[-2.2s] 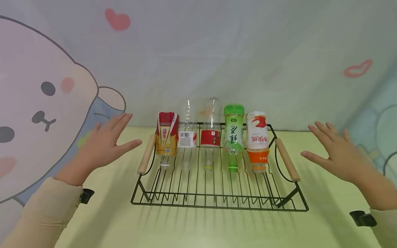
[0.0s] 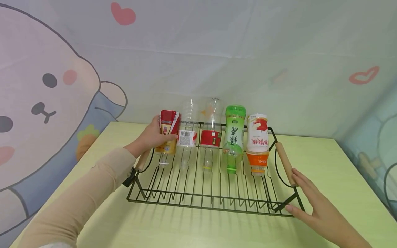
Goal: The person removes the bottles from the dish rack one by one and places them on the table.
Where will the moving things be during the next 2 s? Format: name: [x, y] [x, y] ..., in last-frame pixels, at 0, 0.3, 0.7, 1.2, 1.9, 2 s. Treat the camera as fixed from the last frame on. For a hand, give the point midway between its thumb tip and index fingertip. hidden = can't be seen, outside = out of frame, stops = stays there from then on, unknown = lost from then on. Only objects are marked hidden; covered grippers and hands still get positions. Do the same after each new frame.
tea bottle with red and yellow label: [167, 135] [167, 134] [165, 125] [168, 118] [186, 123] [192, 127]
left hand: [171, 126] [171, 129] [168, 118] [169, 110] [188, 114] [192, 116]
right hand: [281, 185] [281, 185] [281, 185] [281, 180] [266, 154] [260, 150]

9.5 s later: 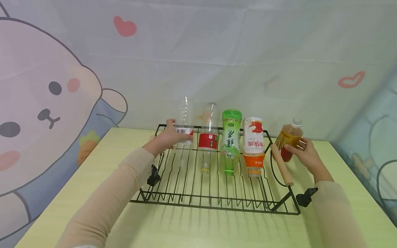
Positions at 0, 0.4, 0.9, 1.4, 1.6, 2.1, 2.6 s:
clear water bottle with white and red label: [184, 131] [181, 126] [178, 124] [182, 125] [186, 128] [196, 132] [208, 137]
left hand: [183, 128] [180, 124] [177, 122] [181, 124] [186, 127] [195, 130] [205, 136]
right hand: [287, 139] [300, 133] [312, 123] [309, 112] [301, 112] [275, 115] [258, 124]

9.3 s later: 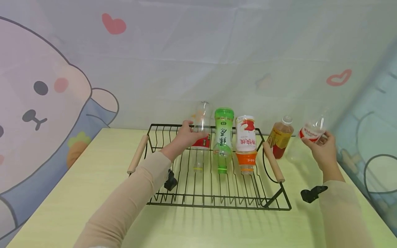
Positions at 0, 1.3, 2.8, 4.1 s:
clear cola bottle with red label: [201, 137] [201, 135] [200, 126] [211, 145]
left hand: [199, 127] [200, 133] [197, 124] [208, 141]
right hand: [306, 133] [303, 136] [322, 108] [263, 127]

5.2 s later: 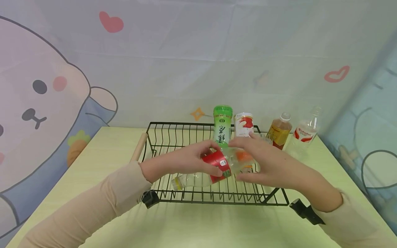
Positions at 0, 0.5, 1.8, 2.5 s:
clear cola bottle with red label: [221, 165] [225, 170] [234, 168] [255, 154]
left hand: [219, 161] [223, 165] [222, 158] [215, 138]
right hand: [229, 159] [225, 167] [230, 166] [251, 154]

